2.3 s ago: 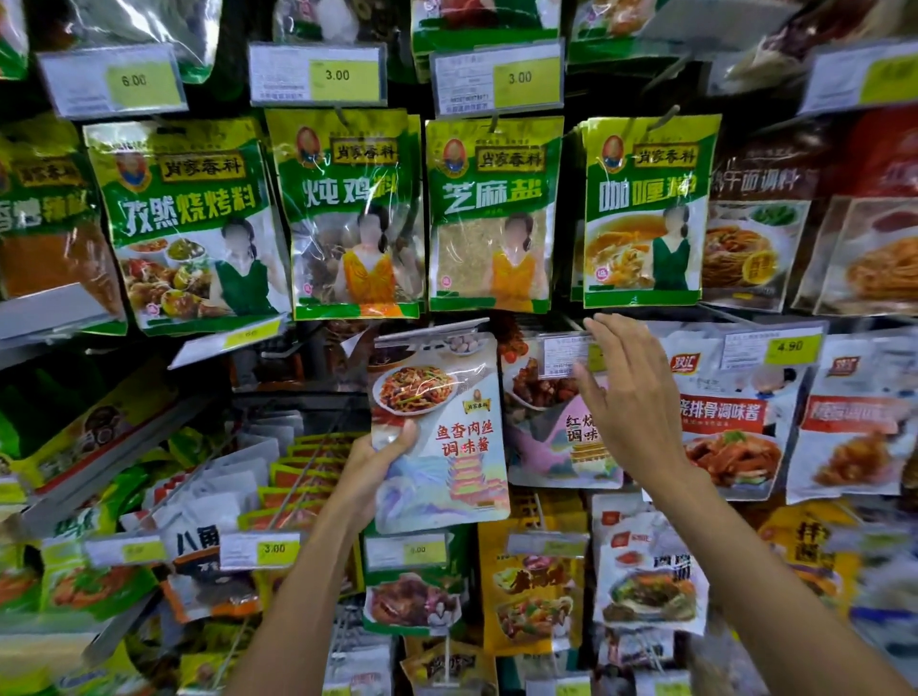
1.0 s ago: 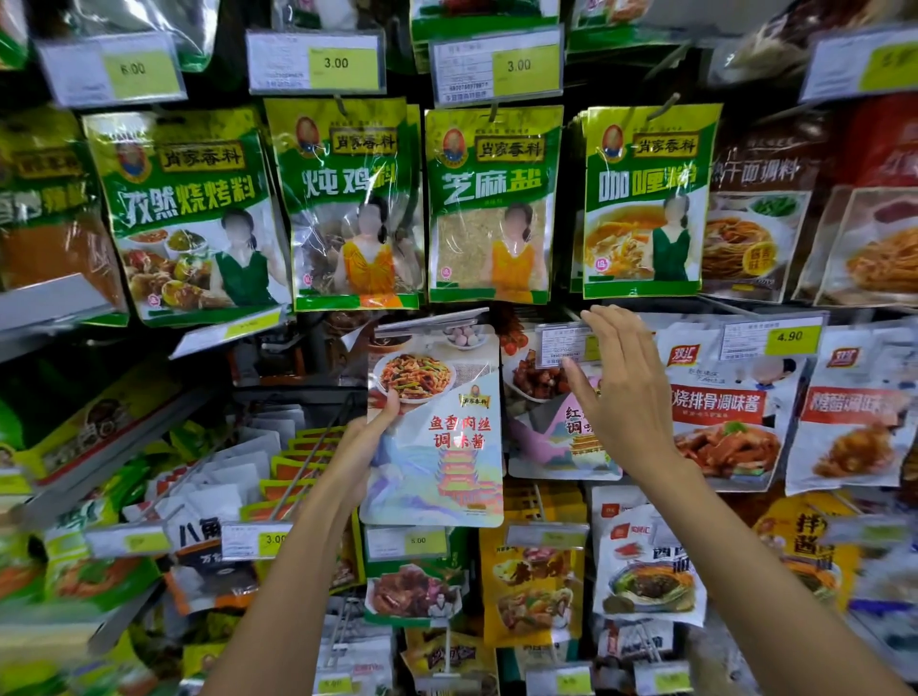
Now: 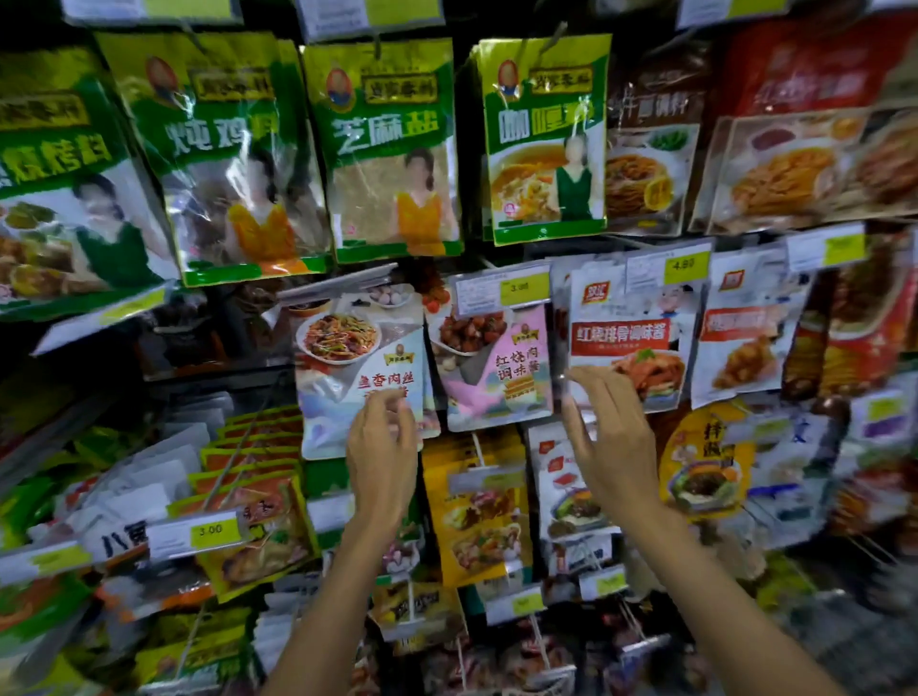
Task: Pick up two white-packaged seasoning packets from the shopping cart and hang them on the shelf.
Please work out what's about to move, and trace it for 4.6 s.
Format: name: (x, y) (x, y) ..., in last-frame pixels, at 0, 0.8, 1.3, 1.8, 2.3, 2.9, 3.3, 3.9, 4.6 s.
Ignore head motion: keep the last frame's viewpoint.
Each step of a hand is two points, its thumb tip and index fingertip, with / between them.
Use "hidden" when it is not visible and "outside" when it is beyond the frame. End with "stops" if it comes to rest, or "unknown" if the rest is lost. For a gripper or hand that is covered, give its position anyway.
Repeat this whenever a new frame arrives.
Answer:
left hand: (400, 398)/(401, 395) outside outside outside outside outside outside outside outside
right hand: (568, 398)/(569, 376) outside outside outside outside outside outside outside outside

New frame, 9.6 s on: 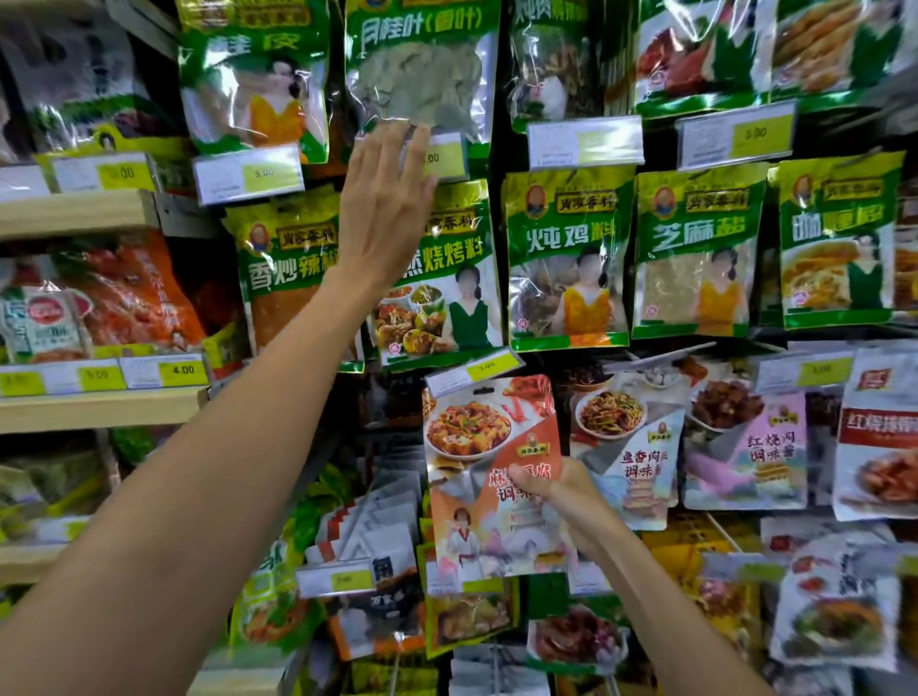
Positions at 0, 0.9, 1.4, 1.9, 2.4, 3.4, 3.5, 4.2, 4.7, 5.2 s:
white and orange seasoning packet: (495, 479) (489, 441) (493, 427) (490, 413) stops
left hand: (428, 168)/(414, 128) (430, 165)/(412, 124) (422, 167)/(412, 122) (609, 389)/(599, 383) outside outside outside outside outside outside
right hand: (504, 469)/(507, 473) (502, 421)/(513, 424) (513, 429)/(528, 420) (686, 472)/(671, 460) outside outside outside outside outside outside

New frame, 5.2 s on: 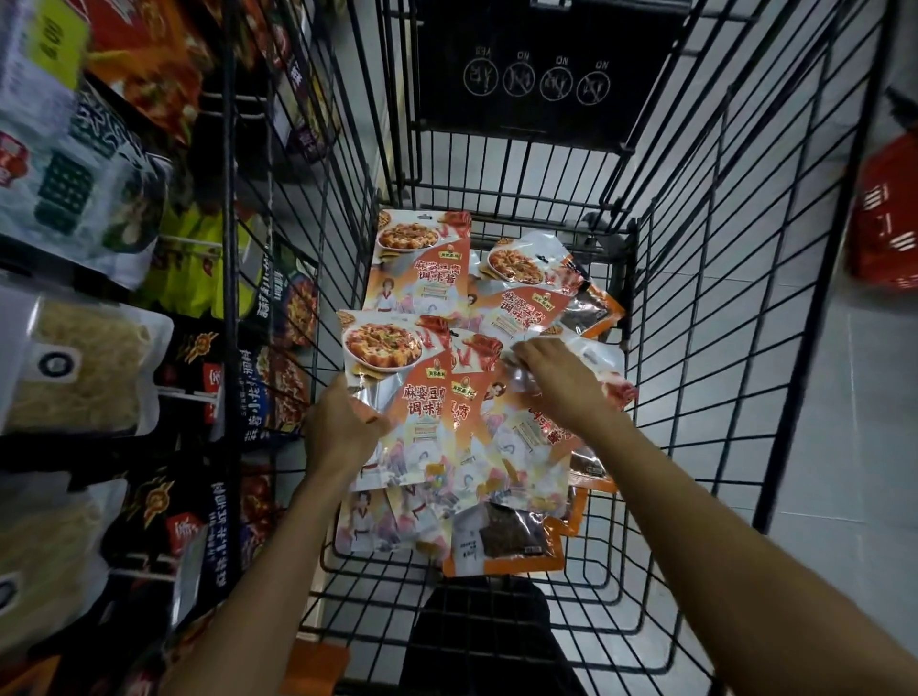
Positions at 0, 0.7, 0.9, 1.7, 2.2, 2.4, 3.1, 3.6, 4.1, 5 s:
white and orange seasoning packet: (397, 399) (397, 398) (397, 401) (414, 398) (245, 398) hidden hidden hidden hidden hidden
white and orange seasoning packet: (556, 419) (552, 422) (552, 425) (536, 391) (608, 351) (657, 562) hidden hidden hidden hidden
left hand: (402, 410)/(353, 386) (400, 411)/(355, 385) (401, 411)/(355, 389) (422, 399)/(393, 406) (250, 377)/(253, 387) unknown
right hand: (519, 384)/(513, 349) (566, 402)/(593, 382) (548, 432)/(598, 443) (524, 395)/(534, 385) (593, 355)/(598, 350) (679, 596)/(648, 495) unknown

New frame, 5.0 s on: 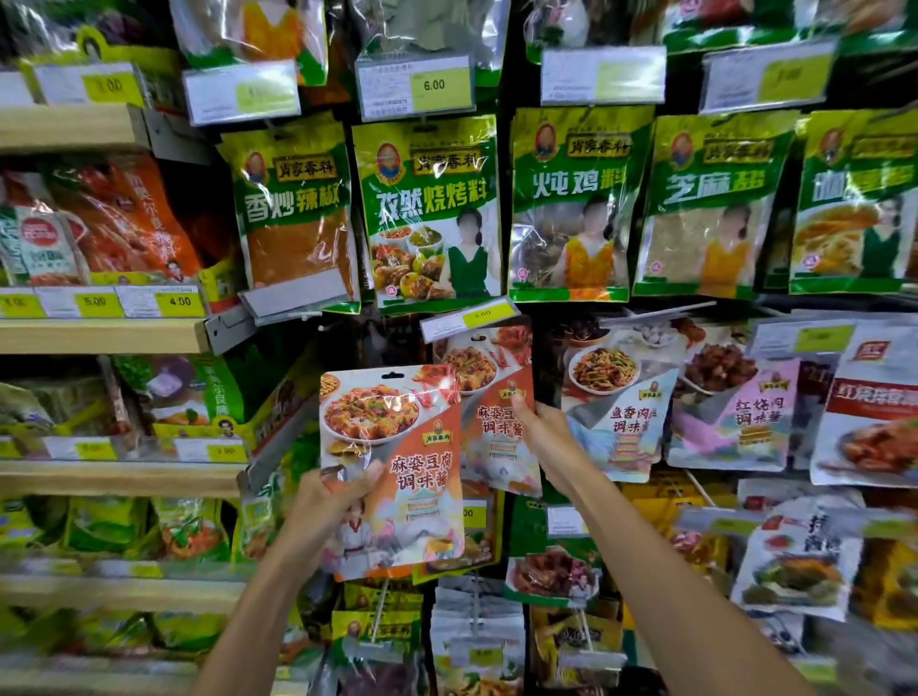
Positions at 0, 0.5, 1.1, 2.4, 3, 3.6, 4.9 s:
white and orange seasoning packet: (392, 469) (472, 419) (478, 417) (473, 399) (476, 388) (489, 384) (489, 384)
left hand: (384, 466)/(374, 501) (464, 421)/(459, 447) (469, 421)/(453, 447) (450, 379)/(453, 419) (443, 398)/(442, 428) (624, 482)/(639, 502) outside
right hand: (511, 395)/(502, 399) (604, 354)/(584, 352) (636, 253)/(615, 244) (426, 90)/(443, 26) (450, 112)/(466, 69) (795, 475)/(770, 468) outside

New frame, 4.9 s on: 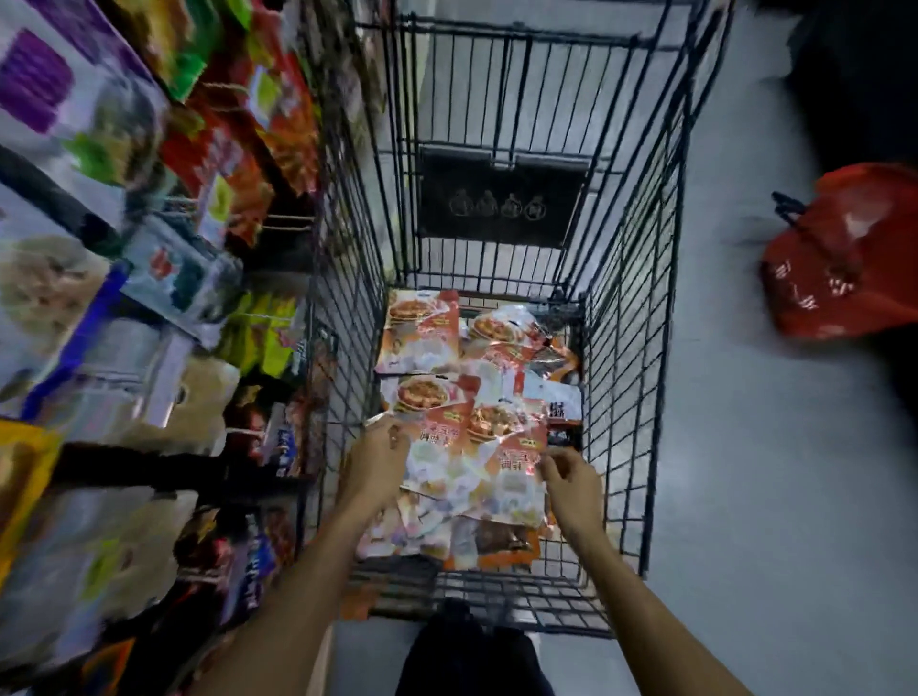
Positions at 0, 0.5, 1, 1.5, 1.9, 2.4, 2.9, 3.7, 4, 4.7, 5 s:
white and orange seasoning packet: (429, 433) (425, 429) (443, 433) (404, 408) (74, 653) hidden hidden hidden hidden hidden hidden
white and orange seasoning packet: (503, 459) (506, 459) (517, 461) (539, 408) (506, 496) hidden hidden hidden hidden hidden hidden
left hand: (403, 429)/(407, 426) (426, 435)/(391, 410) (441, 437)/(410, 429) (402, 421)/(390, 419) (85, 673)/(84, 674) unknown
right hand: (545, 457)/(538, 458) (511, 467)/(530, 468) (509, 466)/(518, 464) (542, 423)/(547, 426) (509, 509)/(506, 483) unknown

